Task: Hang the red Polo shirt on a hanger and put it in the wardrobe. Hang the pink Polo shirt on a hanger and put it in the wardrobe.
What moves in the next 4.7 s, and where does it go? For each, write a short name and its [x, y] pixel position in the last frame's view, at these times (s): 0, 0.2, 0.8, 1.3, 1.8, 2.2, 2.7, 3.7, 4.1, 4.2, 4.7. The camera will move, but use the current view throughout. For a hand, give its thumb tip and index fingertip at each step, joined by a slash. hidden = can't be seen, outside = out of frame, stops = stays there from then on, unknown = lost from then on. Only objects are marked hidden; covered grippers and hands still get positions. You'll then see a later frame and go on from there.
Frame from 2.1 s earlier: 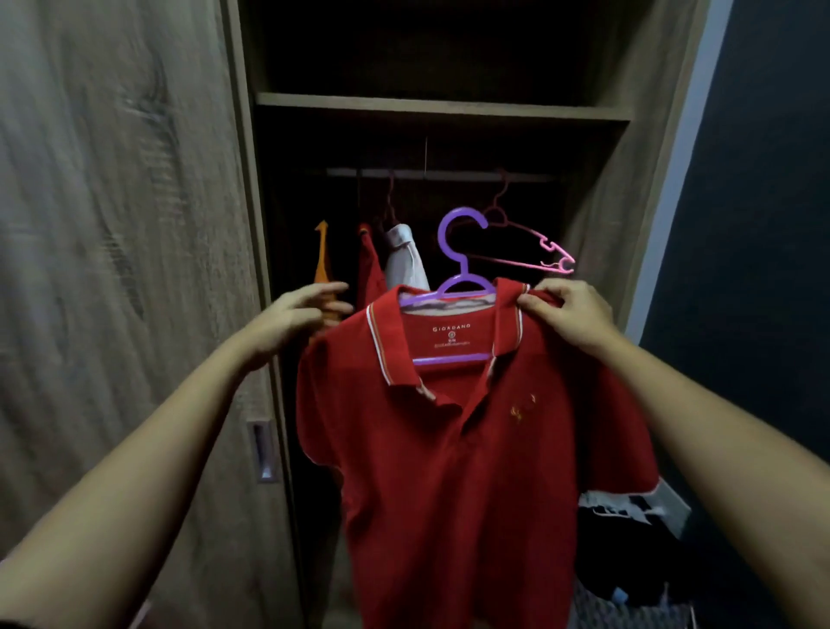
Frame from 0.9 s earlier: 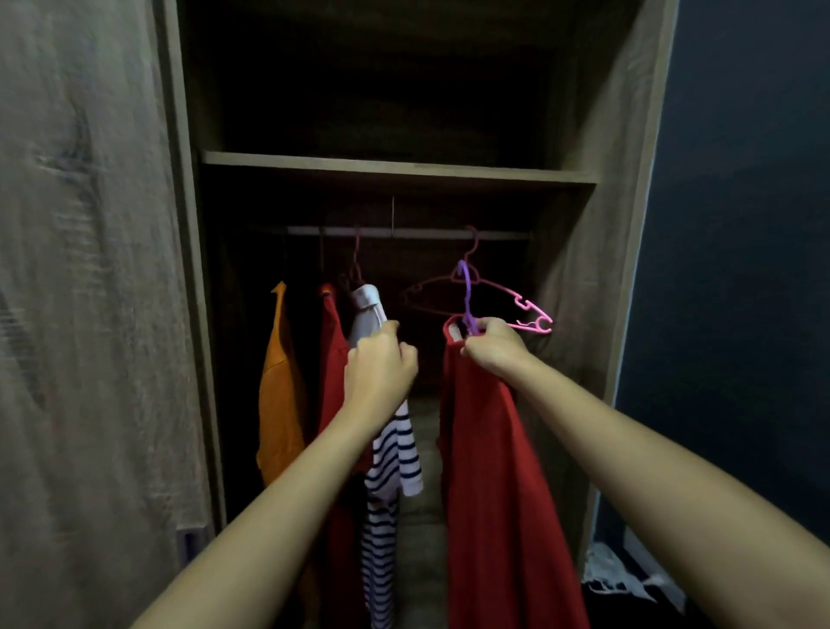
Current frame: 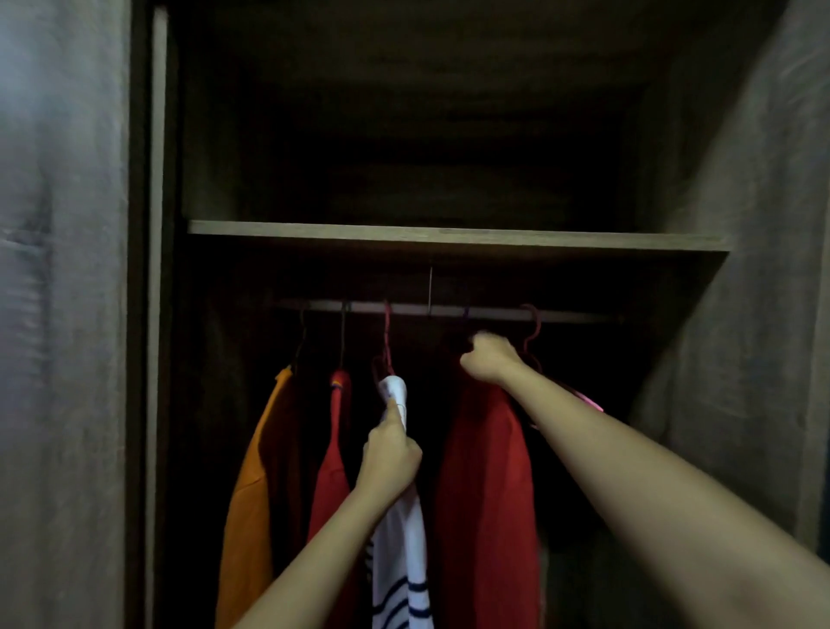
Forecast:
red polo shirt: [489, 506] [480, 505] [478, 518] [479, 537] stops
white striped shirt: [399, 525] [402, 521] [418, 532] hidden hidden hidden hidden hidden hidden hidden hidden
left hand: [402, 443]/[387, 386] [405, 442]/[391, 386] [416, 441]/[391, 388] [238, 494]/[225, 452] outside unknown
right hand: [470, 357]/[471, 350] [459, 364]/[462, 353] [456, 381]/[461, 372] [339, 450]/[330, 426] outside outside outside outside outside unknown

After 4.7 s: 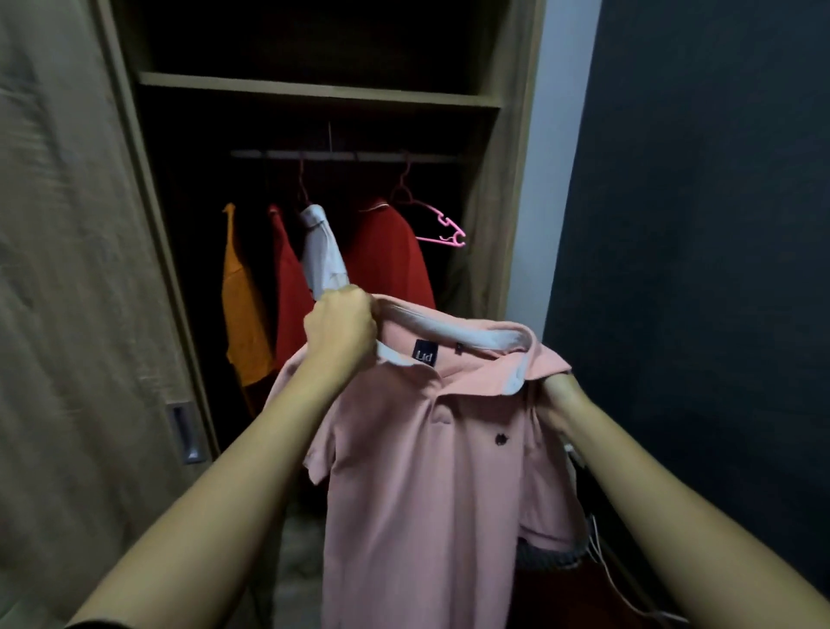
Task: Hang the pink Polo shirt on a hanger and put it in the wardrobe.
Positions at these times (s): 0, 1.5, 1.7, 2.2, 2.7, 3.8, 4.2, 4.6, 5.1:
pink polo shirt: [434, 467] [386, 458] [392, 450] [422, 436] [469, 373] [485, 330] [481, 332] [474, 364] [445, 416]
pink hanger: [421, 217] [421, 217] [421, 217] [421, 217] [421, 217] [439, 205] [427, 184] [422, 203] [316, 288]
left hand: [361, 315]/[372, 308] [314, 339]/[312, 312] [305, 302]/[306, 304] [342, 287]/[326, 288] [428, 211]/[420, 217] [459, 204]/[454, 199] [452, 196]/[449, 187] [412, 212]/[417, 218] [267, 294]/[280, 293]
right hand: [519, 372]/[501, 363] [480, 325]/[456, 321] [490, 322]/[463, 321] [467, 298]/[445, 294] [480, 255]/[463, 253] [502, 245]/[485, 245] [504, 250]/[486, 253] [499, 270]/[481, 265] [460, 317]/[453, 294]

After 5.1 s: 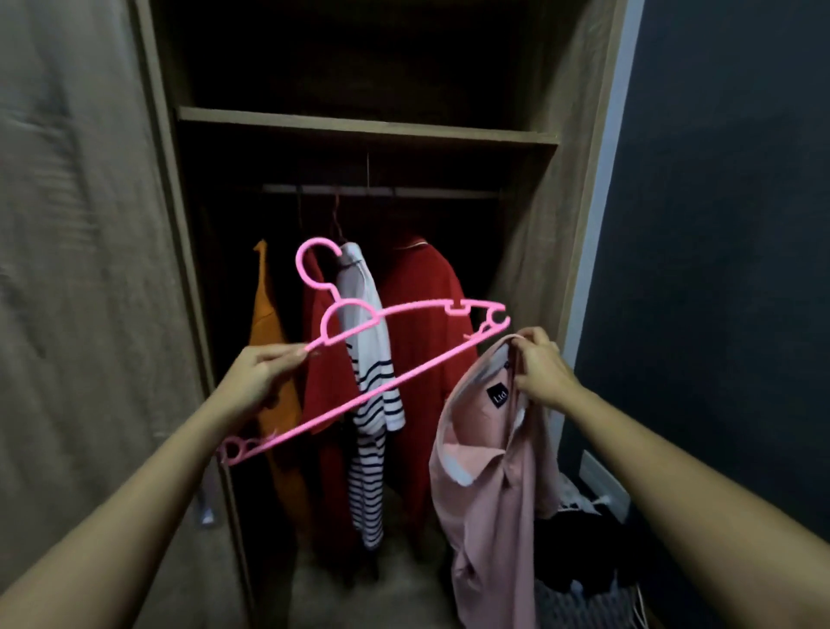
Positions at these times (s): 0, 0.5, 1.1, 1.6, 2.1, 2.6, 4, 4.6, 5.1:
pink polo shirt: [495, 486] [451, 508] [494, 484] [495, 509] [444, 507] [423, 493] [437, 515] [420, 508] [414, 520]
pink hanger: [361, 344] [394, 397] [407, 330] [490, 381] [456, 359] [412, 325] [433, 317] [438, 306] [444, 329]
left hand: [307, 351]/[321, 350] [361, 411]/[368, 408] [393, 471]/[386, 443] [321, 434]/[340, 426] [416, 403]/[411, 379] [308, 360]/[304, 344] [219, 431]/[203, 439] [194, 339]/[214, 349] [381, 390]/[343, 400]
right hand: [521, 377]/[509, 348] [419, 378]/[403, 340] [454, 314]/[476, 326] [533, 371]/[558, 393] [498, 350]/[531, 379] [529, 335]/[520, 343] [505, 323]/[513, 310] [501, 312]/[508, 317] [468, 314]/[475, 314]

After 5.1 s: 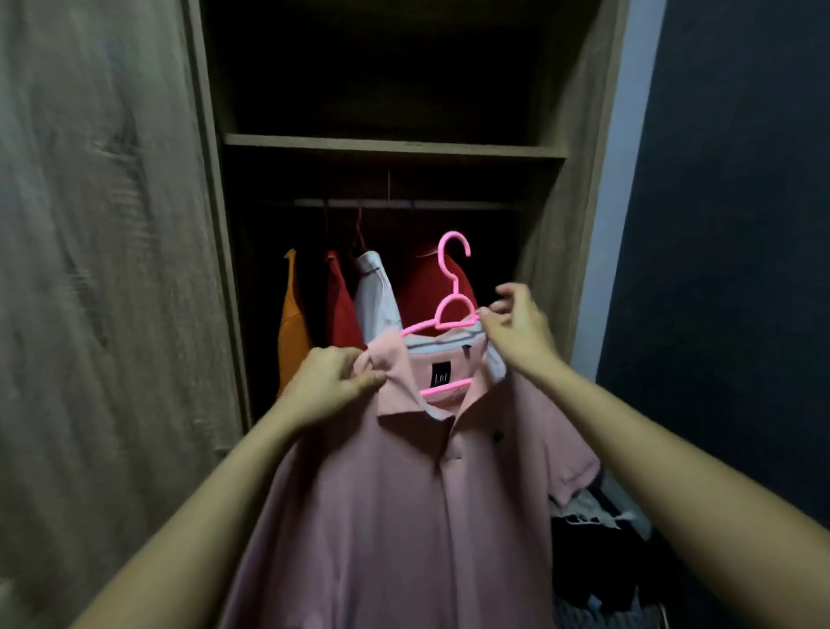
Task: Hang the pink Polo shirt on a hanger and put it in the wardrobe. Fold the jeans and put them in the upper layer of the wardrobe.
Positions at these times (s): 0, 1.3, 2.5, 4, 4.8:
red polo shirt: [432, 288] [460, 329] [463, 282] hidden hidden
pink polo shirt: [421, 493] [524, 370] [500, 331] hidden hidden
pink hanger: [453, 324] [494, 265] [461, 241] hidden hidden
left hand: [393, 375]/[361, 384] [468, 283]/[454, 278] [474, 272]/[452, 249] outside unknown
right hand: [475, 311]/[482, 312] [506, 271]/[512, 267] [471, 233]/[472, 228] outside outside

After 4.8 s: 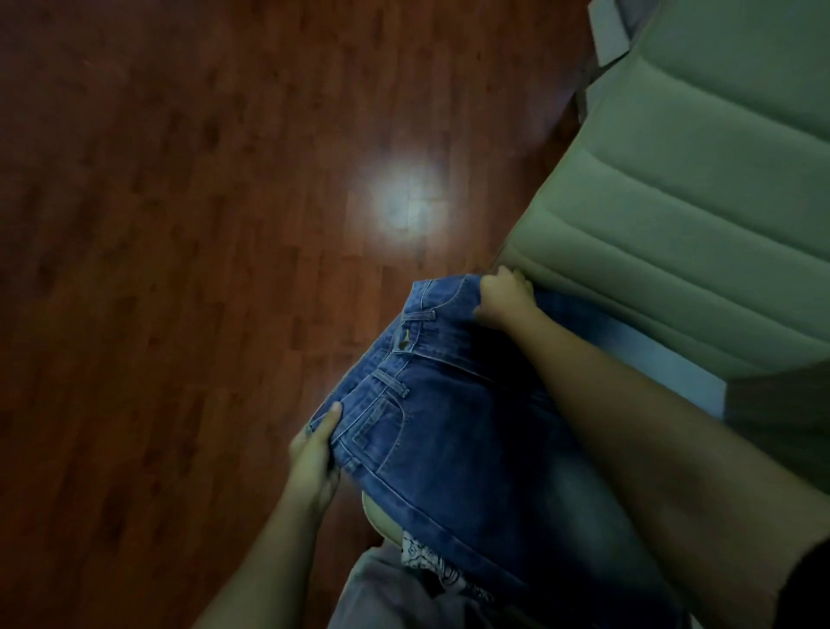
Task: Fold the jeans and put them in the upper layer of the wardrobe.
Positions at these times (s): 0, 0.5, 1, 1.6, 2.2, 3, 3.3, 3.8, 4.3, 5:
blue jeans: [493, 447] [479, 417] [579, 469] hidden hidden hidden hidden hidden hidden hidden
right hand: [469, 306]/[482, 283] [446, 285]/[456, 256] [565, 228]/[583, 234] unknown

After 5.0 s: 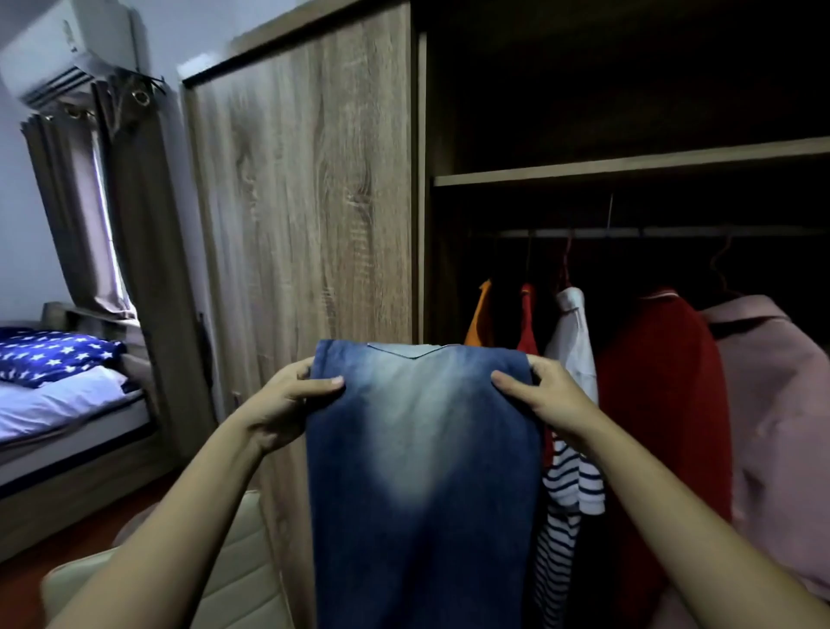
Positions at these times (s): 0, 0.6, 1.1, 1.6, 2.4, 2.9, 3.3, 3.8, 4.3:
blue jeans: [421, 473] [407, 469] [393, 432] [379, 437] [385, 484] [385, 517] [425, 495] [431, 459] [392, 461]
left hand: [359, 386]/[359, 385] [334, 327]/[326, 303] [321, 261]/[297, 226] [280, 253]/[255, 218] [277, 353]/[321, 376] [320, 382]/[310, 352] [333, 430]/[325, 327] [358, 372]/[298, 294] [318, 370]/[303, 316]
right hand: [489, 378]/[487, 370] [472, 359]/[494, 302] [464, 413]/[470, 384] [487, 374]/[452, 360] [471, 349]/[446, 362] [476, 413]/[459, 400] [512, 337]/[482, 345] [513, 334]/[489, 346] [478, 315]/[467, 336]

